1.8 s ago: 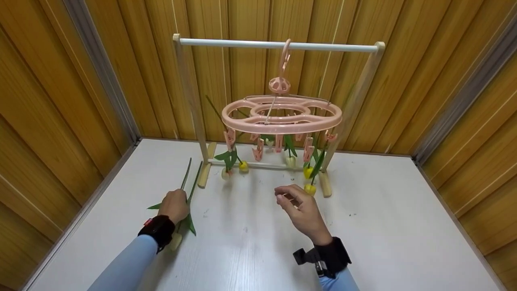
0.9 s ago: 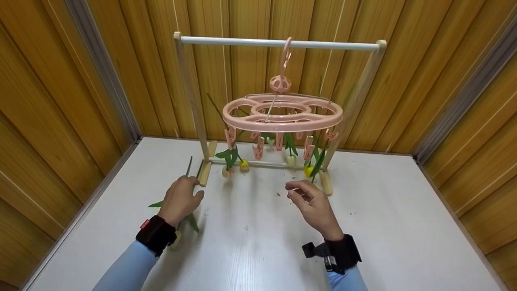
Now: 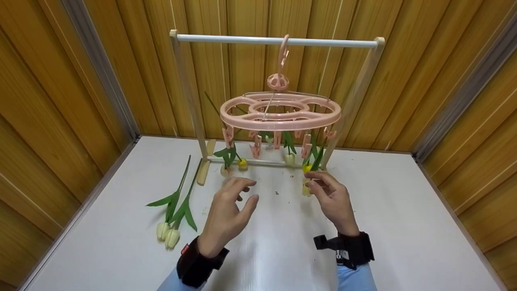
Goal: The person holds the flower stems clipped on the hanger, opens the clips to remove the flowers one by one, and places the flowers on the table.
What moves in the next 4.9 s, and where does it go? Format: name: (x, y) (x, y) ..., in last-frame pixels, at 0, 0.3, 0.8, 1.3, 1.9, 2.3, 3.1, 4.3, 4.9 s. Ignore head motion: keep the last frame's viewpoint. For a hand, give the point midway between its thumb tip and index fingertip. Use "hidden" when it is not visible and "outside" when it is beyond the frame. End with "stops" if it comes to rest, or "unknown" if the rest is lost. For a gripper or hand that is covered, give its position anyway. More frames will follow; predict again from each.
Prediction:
pale pink tulip: (227, 154) (227, 154) (227, 154) (226, 153) (229, 160) (238, 168) (253, 175) stops
left hand: (261, 193) (262, 183) (236, 154) (234, 144) (241, 151) (251, 159) (271, 171) (275, 168) (275, 167)
right hand: (312, 181) (311, 179) (290, 174) (279, 169) (274, 168) (269, 170) (275, 155) (289, 155) (285, 156)

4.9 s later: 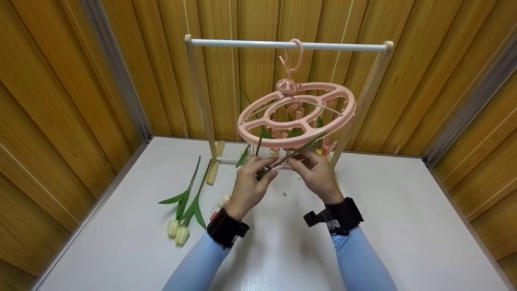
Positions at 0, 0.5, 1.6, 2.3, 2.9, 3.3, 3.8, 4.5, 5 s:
pale pink tulip: (262, 173) (260, 177) (271, 179) stops
left hand: (283, 168) (279, 169) (278, 186) (279, 187) stops

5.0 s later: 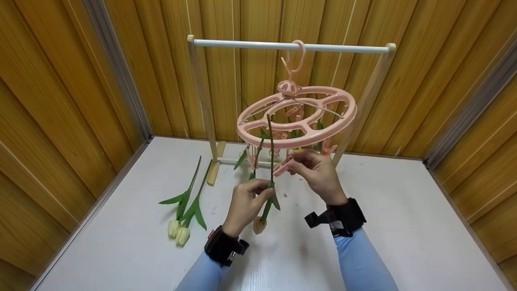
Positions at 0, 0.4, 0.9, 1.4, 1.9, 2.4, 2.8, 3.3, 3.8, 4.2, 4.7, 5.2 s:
pale pink tulip: (271, 184) (270, 185) (266, 186) (260, 186) (247, 185) (235, 188) (228, 190) (225, 195) (222, 194) (223, 196) (226, 199) (226, 203)
left hand: (279, 191) (278, 193) (274, 193) (267, 193) (255, 192) (243, 195) (236, 197) (233, 202) (230, 201) (229, 204) (228, 208) (227, 212)
right hand: (292, 164) (292, 164) (292, 163) (297, 160) (302, 158) (304, 165) (306, 171) (303, 178) (301, 183) (299, 185) (295, 187) (284, 192)

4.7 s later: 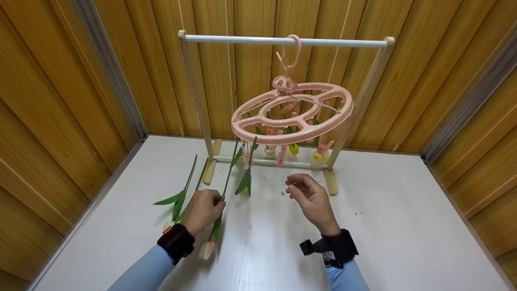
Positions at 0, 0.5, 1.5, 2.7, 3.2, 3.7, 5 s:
pale pink tulip: (222, 199) (223, 203) (218, 210) (213, 211) (212, 210) (212, 210) hidden
left hand: (225, 208) (223, 211) (218, 213) (216, 208) (215, 206) (215, 206) (245, 168)
right hand: (292, 186) (281, 191) (271, 198) (269, 199) (269, 199) (269, 199) (274, 195)

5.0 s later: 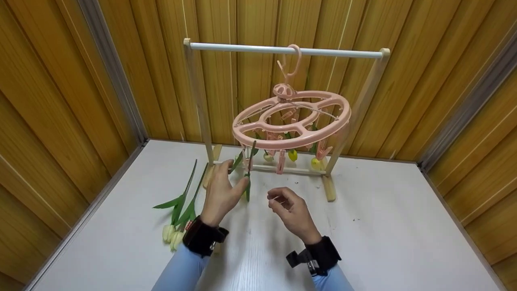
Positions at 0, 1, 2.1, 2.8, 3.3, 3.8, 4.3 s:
yellow tulip: (248, 176) (247, 176) (262, 184) (266, 186) stops
left hand: (245, 172) (257, 166) (270, 176) (273, 178) stops
right hand: (273, 200) (277, 197) (282, 191) (288, 181) (285, 171) (277, 162) (271, 164)

